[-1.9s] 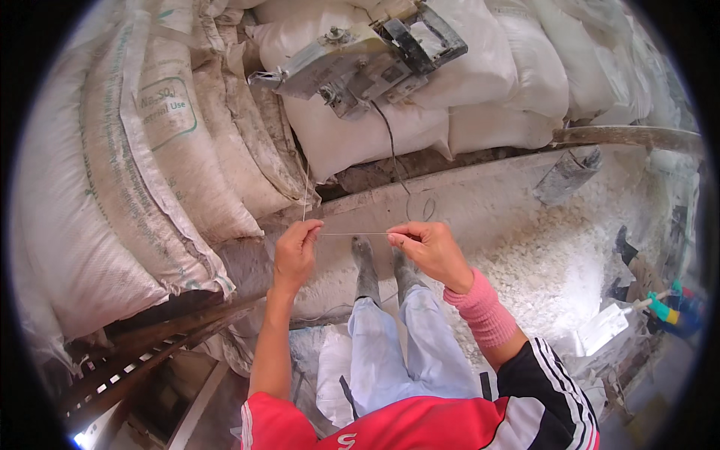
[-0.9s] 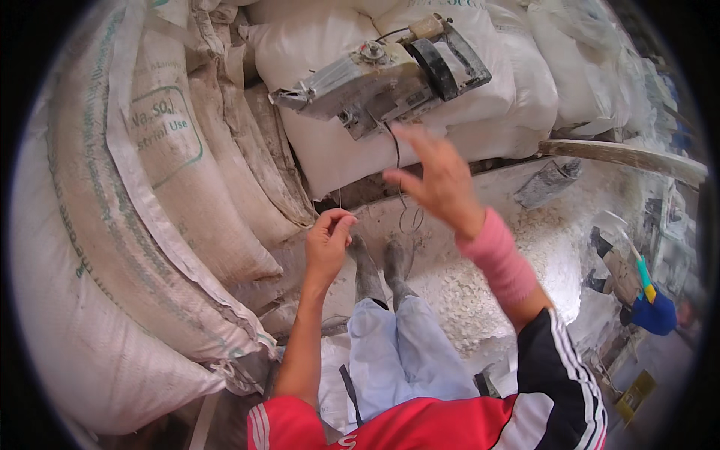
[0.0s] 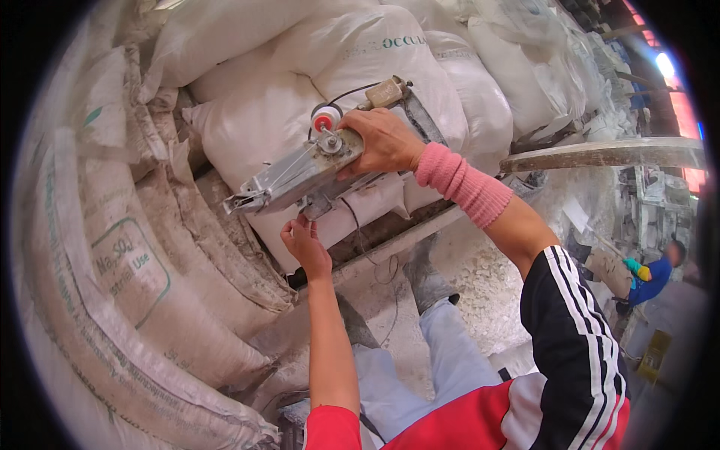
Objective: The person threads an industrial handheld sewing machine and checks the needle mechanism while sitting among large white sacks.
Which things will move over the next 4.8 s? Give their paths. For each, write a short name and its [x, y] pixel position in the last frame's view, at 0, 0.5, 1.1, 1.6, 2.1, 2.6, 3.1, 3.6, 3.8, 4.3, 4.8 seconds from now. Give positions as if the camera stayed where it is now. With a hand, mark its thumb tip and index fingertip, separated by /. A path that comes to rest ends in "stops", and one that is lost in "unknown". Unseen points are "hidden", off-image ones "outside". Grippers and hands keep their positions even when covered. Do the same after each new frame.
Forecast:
gray handheld bag sewing machine: [332, 157] [362, 124] [376, 132] [404, 126] [435, 75] [425, 75] [429, 89] [432, 91] [427, 92] [440, 85] [452, 91]
left hand: [295, 219]/[294, 218] [286, 177]/[288, 178] [281, 167]/[281, 166] [305, 133]/[302, 137] [387, 44]/[379, 48] [410, 51]/[403, 60] [404, 42]/[391, 47] [389, 29]/[384, 34] [402, 39]/[397, 42] [409, 24]/[400, 28] [424, 23]/[415, 26]
right hand: [345, 173]/[343, 132] [385, 129]/[400, 96] [401, 153]/[427, 120] [427, 149]/[456, 124] [477, 48]/[461, 54] [466, 52]/[450, 59] [466, 66]/[457, 68] [473, 71]/[463, 71] [466, 71]/[456, 71] [483, 77]/[480, 75] [492, 137]/[491, 135]

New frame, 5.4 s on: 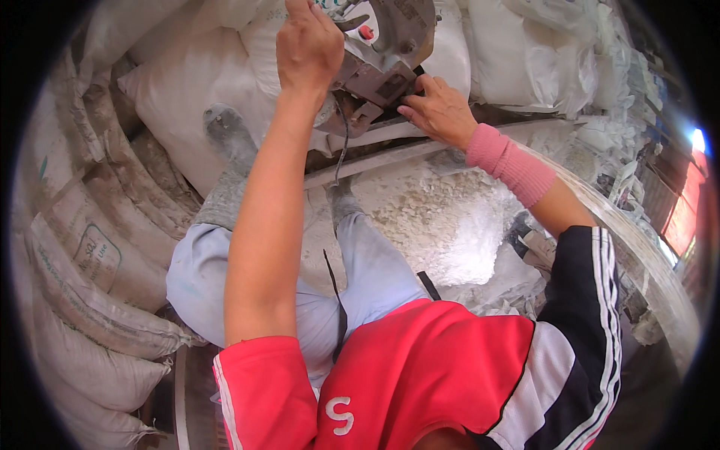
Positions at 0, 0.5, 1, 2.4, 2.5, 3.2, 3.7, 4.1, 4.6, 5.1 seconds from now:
gray handheld bag sewing machine: [382, 58] [380, 58] [386, 55] [392, 47] [394, 48] [377, 48] [367, 51] [369, 47] [374, 43] [364, 50]
left hand: [318, 14]/[313, 8] [317, 9]/[313, 6] [325, 2]/outside [329, 6]/[325, 1] [324, 10]/[320, 5] [285, 24]/[281, 19] [269, 41]/[267, 42] [275, 35]/[273, 35] [280, 22]/[278, 25] [262, 52]/[262, 53]
right hand: [407, 113]/[409, 104] [425, 120]/[414, 96] [401, 95]/[424, 65] [406, 91]/[426, 78] [409, 91]/[424, 82] [400, 98]/[410, 88] [375, 126]/[394, 101] [383, 117]/[398, 98] [392, 132]/[390, 130] [389, 103]/[411, 84]

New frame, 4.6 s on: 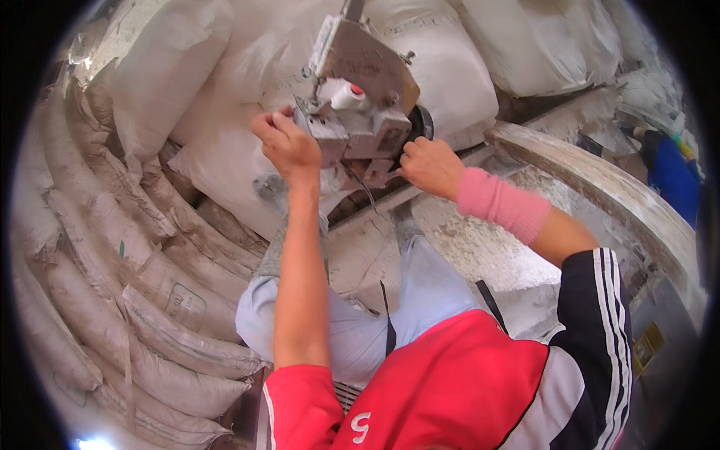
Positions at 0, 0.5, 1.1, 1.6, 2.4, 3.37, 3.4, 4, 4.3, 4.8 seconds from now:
gray handheld bag sewing machine: [362, 103] [355, 117] [354, 115] [362, 115] [370, 108] [360, 100] [360, 100] [356, 85] stops
left hand: [275, 113]/[277, 113] [273, 141]/[274, 140] [272, 140]/[272, 139] [296, 140]/[294, 134] [300, 133]/[299, 126] [294, 115]/[293, 108] [295, 116]/[294, 110] [289, 141]/[289, 137] [293, 137]/[291, 133] [292, 146]/[290, 141]
right hand: [416, 170]/[415, 168] [407, 143]/[423, 117] [413, 155]/[411, 135] [418, 142]/[417, 124] [423, 139]/[421, 122] [386, 141]/[419, 103] [386, 142]/[419, 104] [374, 137]/[378, 114] [325, 134]/[322, 118] [320, 141]/[318, 132]

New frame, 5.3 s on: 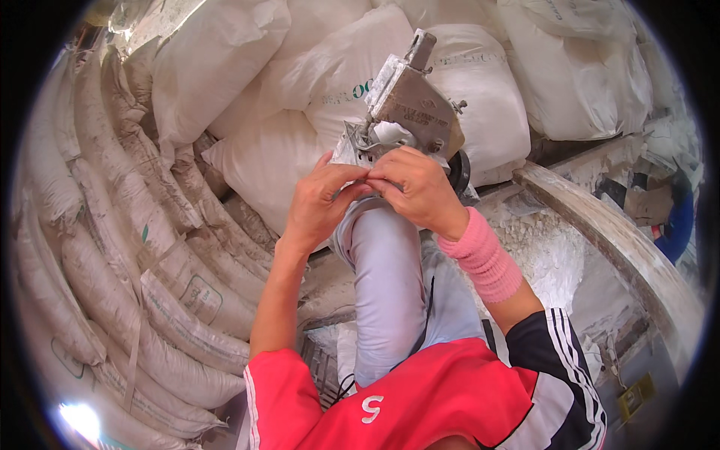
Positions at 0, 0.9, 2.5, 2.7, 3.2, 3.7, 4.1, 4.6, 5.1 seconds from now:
thin white thread: [368, 175] [383, 153] [379, 157] [379, 157] [380, 157] [381, 157] [380, 156] [372, 148] [372, 151]
left hand: [363, 187]/[366, 172] [347, 134]/[350, 128] [349, 139]/[352, 134] [349, 139]/[352, 134] [348, 140]/[353, 134] [349, 142]/[356, 134] [351, 141]/[355, 135] [346, 138]/[353, 136] [343, 140]/[352, 136]
right hand: [378, 182]/[377, 180] [417, 174]/[416, 168] [405, 186]/[404, 178] stops

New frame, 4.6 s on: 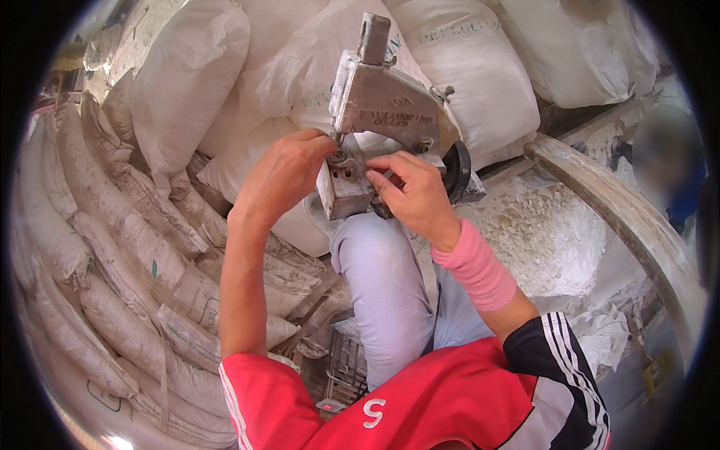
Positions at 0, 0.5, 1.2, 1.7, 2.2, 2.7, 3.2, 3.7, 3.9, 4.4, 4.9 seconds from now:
thin white thread: [353, 159] [355, 161] [354, 161] [353, 162] [354, 161] [353, 166] [344, 169] [340, 172] [340, 173] [342, 172] [359, 179]
left hand: [322, 153]/[329, 148] [319, 155]/[330, 148] [322, 155]/[328, 148] [324, 153]/[328, 145] [325, 154]/[328, 145] [323, 157]/[329, 147] [313, 158]/[316, 150] [294, 167]/[308, 155] [294, 176]/[313, 161] [294, 192]/[313, 156] [293, 190]/[304, 153]

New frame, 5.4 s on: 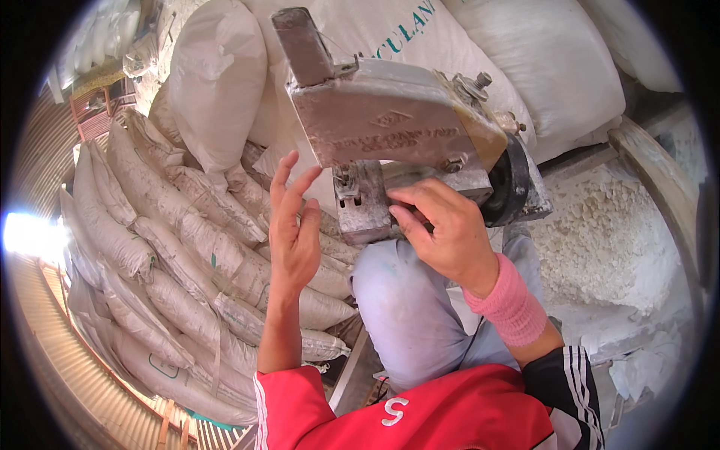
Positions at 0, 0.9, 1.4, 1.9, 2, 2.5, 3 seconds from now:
left hand: [313, 209]/[327, 173] [317, 217]/[339, 174] [320, 204]/[345, 165] [360, 261]/[337, 235] [394, 289]/[371, 258] [405, 321]/[392, 294] [221, 326]/[224, 317]
right hand: [401, 212]/[398, 197] [401, 211]/[399, 193] [413, 207]/[411, 190] [450, 234]/[448, 211] [461, 264]/[459, 225] [475, 278]/[474, 236] [529, 269]/[530, 241]

